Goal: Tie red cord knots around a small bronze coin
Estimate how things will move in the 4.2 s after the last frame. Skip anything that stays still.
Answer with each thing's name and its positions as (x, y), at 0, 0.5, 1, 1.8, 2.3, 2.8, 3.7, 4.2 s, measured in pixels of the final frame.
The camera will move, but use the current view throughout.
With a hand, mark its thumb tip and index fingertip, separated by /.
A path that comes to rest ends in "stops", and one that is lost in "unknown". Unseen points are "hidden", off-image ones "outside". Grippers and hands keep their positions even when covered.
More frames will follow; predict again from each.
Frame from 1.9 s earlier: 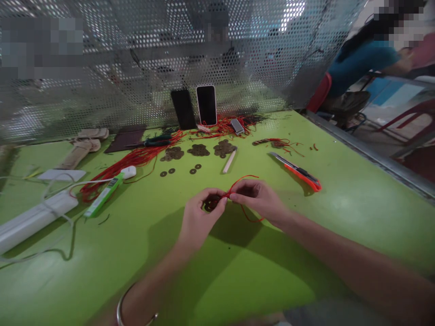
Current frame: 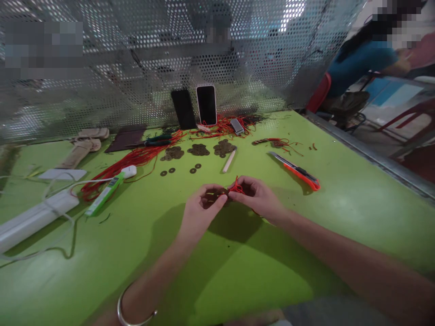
left hand: (227, 197)/(222, 192) (225, 196)/(226, 195) (224, 195)/(220, 198) (227, 200)/(225, 197) (219, 192)/(224, 188) (233, 201)/(232, 198) (230, 198)/(229, 203) (222, 196)/(225, 199)
right hand: (229, 197)/(234, 194) (229, 197)/(227, 192) (229, 195)/(225, 192) (229, 199)/(223, 191) (235, 196)/(233, 192) (239, 200)/(237, 201) (230, 199)/(226, 193) (225, 205)/(223, 215)

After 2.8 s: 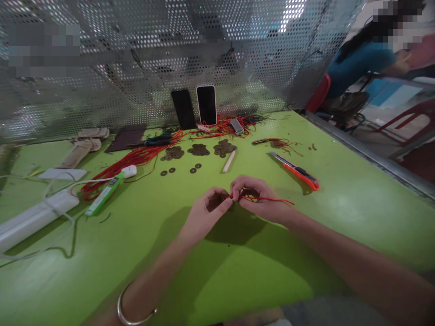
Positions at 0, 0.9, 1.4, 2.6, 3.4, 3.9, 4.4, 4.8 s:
bronze coin charm with red cord: (230, 197) (226, 196) (222, 194) (219, 193) (218, 194) (221, 200) (222, 202) (223, 204)
left hand: (233, 201)/(232, 198) (230, 198)/(229, 203) (222, 195)/(225, 199) (221, 192)/(221, 189) (223, 195)/(223, 193) (227, 201)/(228, 205) (230, 202)/(233, 205) (230, 205)/(234, 208)
right hand: (240, 200)/(237, 201) (231, 199)/(226, 193) (226, 204)/(223, 214) (231, 211)/(218, 213) (230, 208)/(218, 207) (230, 199)/(223, 198) (230, 199)/(222, 201) (232, 201)/(226, 204)

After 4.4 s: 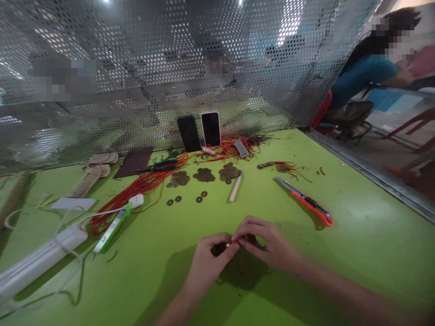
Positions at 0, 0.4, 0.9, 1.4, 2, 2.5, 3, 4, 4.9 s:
bronze coin charm with red cord: (232, 244) (234, 245) (234, 244) (235, 242) (236, 245) (235, 245) (243, 255) (223, 229) (229, 239)
left hand: (241, 245)/(244, 246) (242, 248)/(245, 249) (241, 247)/(244, 249) (241, 247)/(242, 250) (242, 249)/(243, 252) (241, 248)/(242, 251) (248, 260)/(249, 264) (223, 229)/(225, 228) (236, 241)/(236, 238)
right hand: (241, 241)/(233, 242) (244, 243)/(237, 246) (243, 241)/(240, 240) (244, 240)/(238, 239) (246, 232)/(241, 231) (246, 236)/(240, 235) (256, 213)/(252, 215) (246, 252)/(251, 261) (237, 240)/(239, 244)

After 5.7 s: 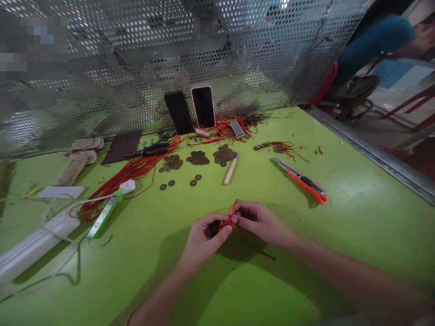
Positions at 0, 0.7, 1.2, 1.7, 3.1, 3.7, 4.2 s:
bronze coin charm with red cord: (226, 222) (218, 219) (224, 222) (226, 220) (224, 217) (207, 212) (209, 207)
left hand: (233, 229)/(234, 221) (223, 222)/(221, 216) (227, 227)/(233, 219) (221, 217)/(230, 213) (225, 223)/(226, 221) (213, 210)/(214, 206) (214, 209)/(214, 204)
right hand: (230, 224)/(231, 223) (234, 214)/(235, 220) (231, 223)/(231, 221) (240, 222)/(239, 224) (229, 220)/(228, 222) (229, 227)/(227, 234) (235, 224)/(216, 230)

